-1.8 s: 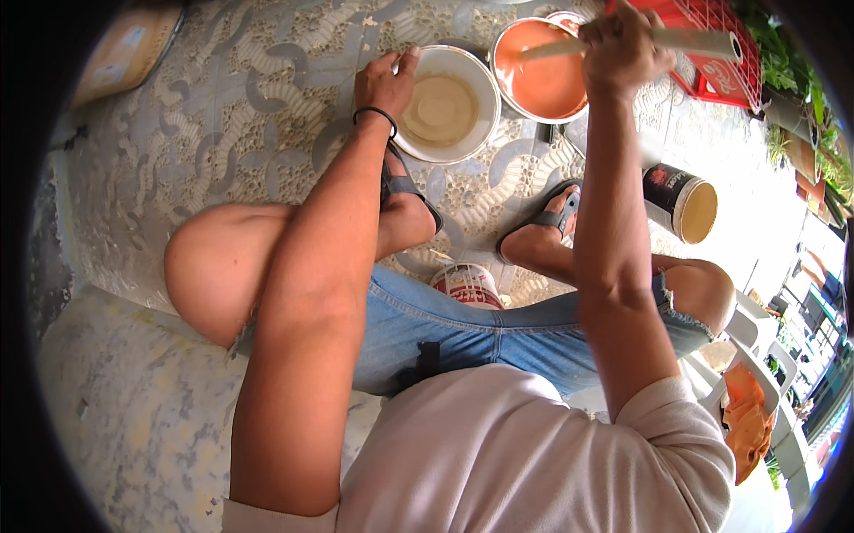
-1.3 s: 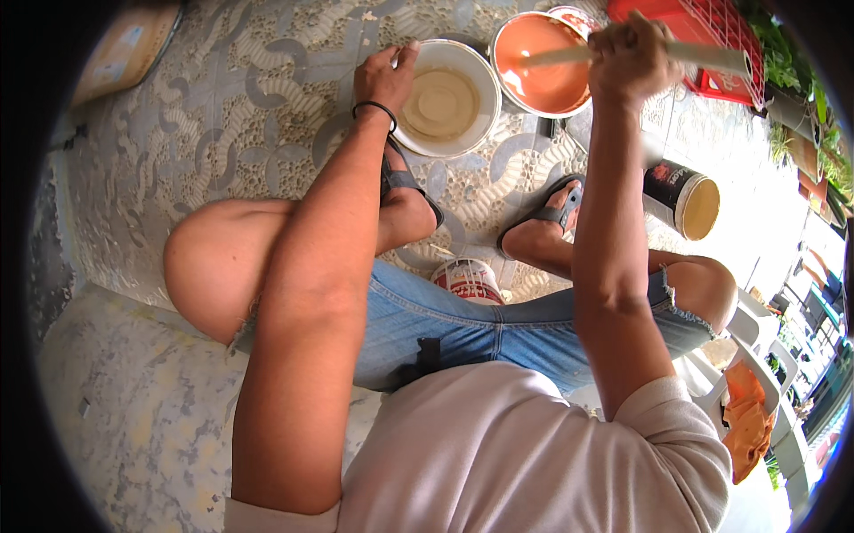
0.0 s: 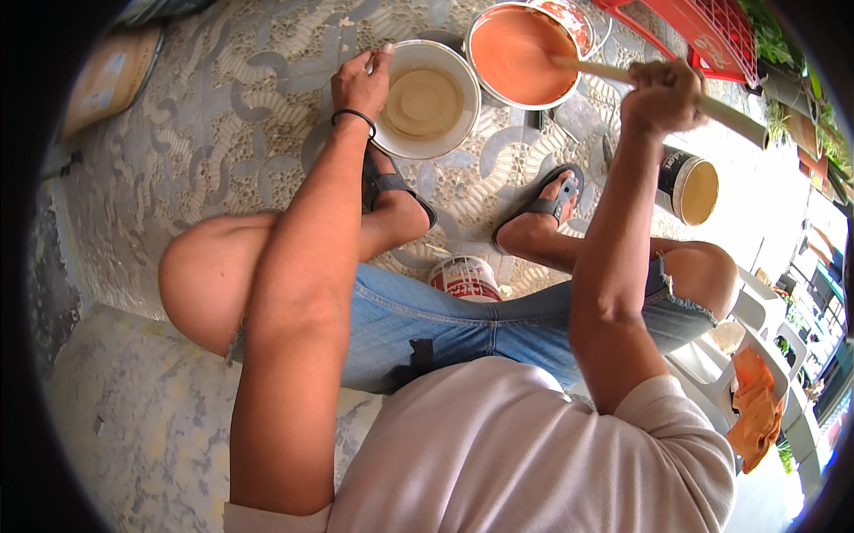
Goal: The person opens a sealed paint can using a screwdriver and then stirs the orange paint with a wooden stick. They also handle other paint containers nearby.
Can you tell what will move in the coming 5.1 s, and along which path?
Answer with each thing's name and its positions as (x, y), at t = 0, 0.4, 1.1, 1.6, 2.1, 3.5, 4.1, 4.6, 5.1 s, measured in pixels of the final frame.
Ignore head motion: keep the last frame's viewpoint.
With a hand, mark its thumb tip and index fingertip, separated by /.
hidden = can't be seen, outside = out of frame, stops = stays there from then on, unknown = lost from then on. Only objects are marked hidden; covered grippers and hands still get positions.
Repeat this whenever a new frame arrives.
long pale stirring stick: (659, 85) (648, 48) (640, 23) (636, 27) (648, 55) (637, 29) (632, 51) (641, 48) (643, 51)
right hand: (677, 58)/(671, 74) (652, 18)/(653, 42) outside/(629, 8) outside/(634, 9) (669, 33)/(666, 57) outside/(625, 4) (621, 4)/(626, 27) (639, 6)/(643, 28) (633, 12)/(638, 35)

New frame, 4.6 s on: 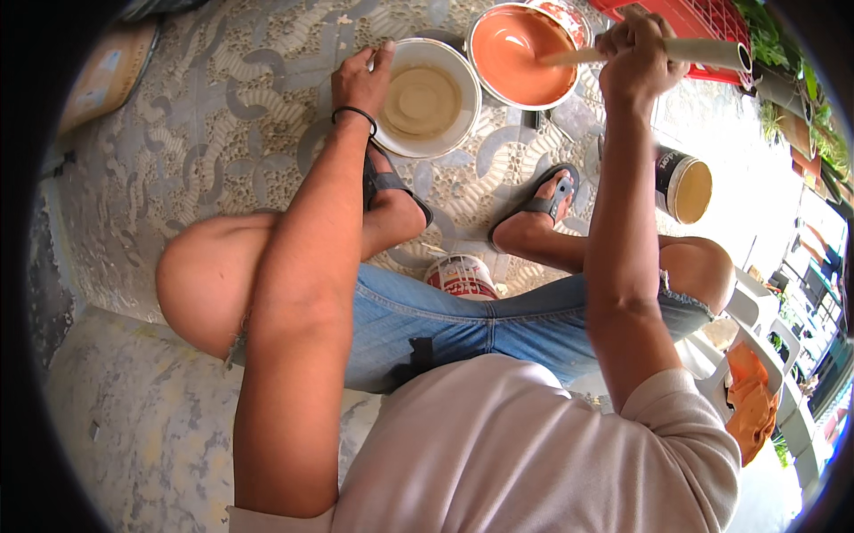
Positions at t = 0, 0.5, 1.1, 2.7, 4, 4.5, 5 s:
long pale stirring stick: (640, 52) (642, 55) (627, 57) (640, 76) (642, 30) (638, 23) (635, 45)
right hand: (640, 10)/(643, 32) (633, 16)/(638, 39) (628, 21)/(630, 43) (670, 65)/(665, 79) outside/(636, 7) outside/(658, 7) (649, 15)/(648, 43)

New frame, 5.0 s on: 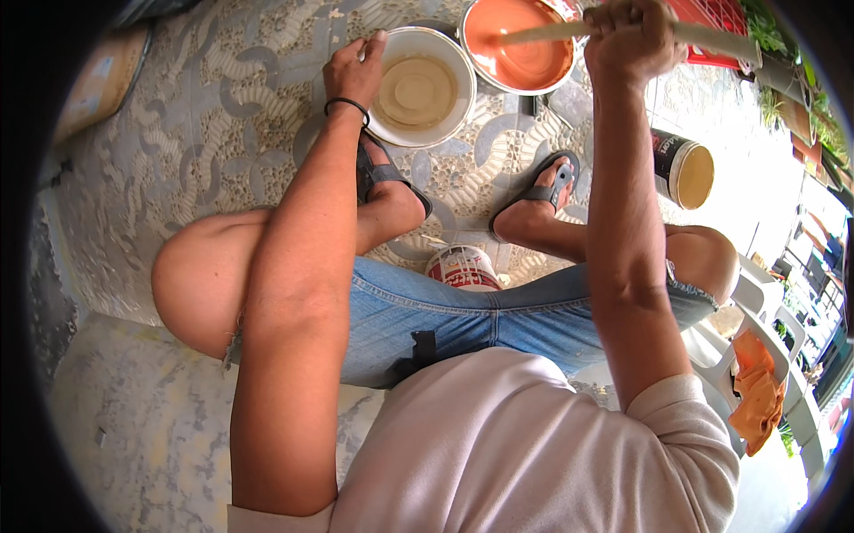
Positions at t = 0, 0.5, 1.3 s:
long pale stirring stick: (630, 28) (652, 31) (619, 22)
right hand: outside/(643, 25) outside/(662, 22) outside/(631, 7)

